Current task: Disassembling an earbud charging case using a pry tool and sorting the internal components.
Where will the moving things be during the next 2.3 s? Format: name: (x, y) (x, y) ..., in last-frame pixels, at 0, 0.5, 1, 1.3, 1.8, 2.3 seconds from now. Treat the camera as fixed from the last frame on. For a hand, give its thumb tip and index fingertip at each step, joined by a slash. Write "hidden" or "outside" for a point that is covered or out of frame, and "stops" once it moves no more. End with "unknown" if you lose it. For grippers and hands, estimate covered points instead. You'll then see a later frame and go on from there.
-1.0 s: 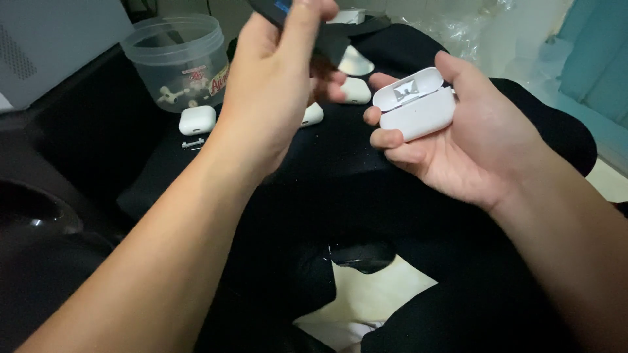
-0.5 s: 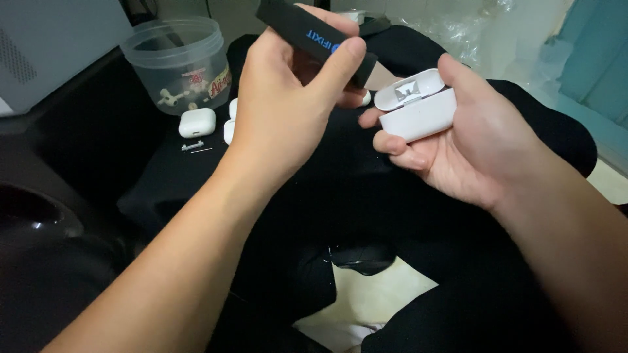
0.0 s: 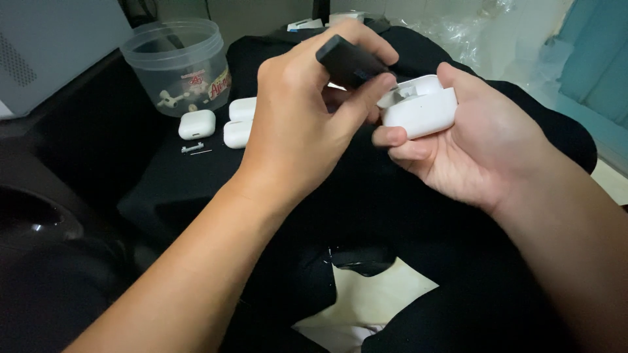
black iFixit pry tool: (359, 67) (332, 60) (330, 64) (309, 48) (344, 79) (359, 33)
white earbud charging case body: (421, 116) (422, 126) (421, 129) (422, 128) (419, 133) (439, 132)
white charging case lid: (410, 90) (404, 102) (404, 105) (405, 102) (394, 109) (395, 62)
left hand: (387, 85)/(389, 61) (363, 75)/(359, 57) (348, 66)/(340, 76) (331, 46)/(335, 35) (380, 109)/(384, 119) (384, 78)/(380, 57)
right hand: (441, 63)/(376, 85) (436, 68)/(378, 110) (431, 66)/(380, 120) (437, 64)/(374, 105) (425, 64)/(368, 112) (436, 96)/(406, 108)

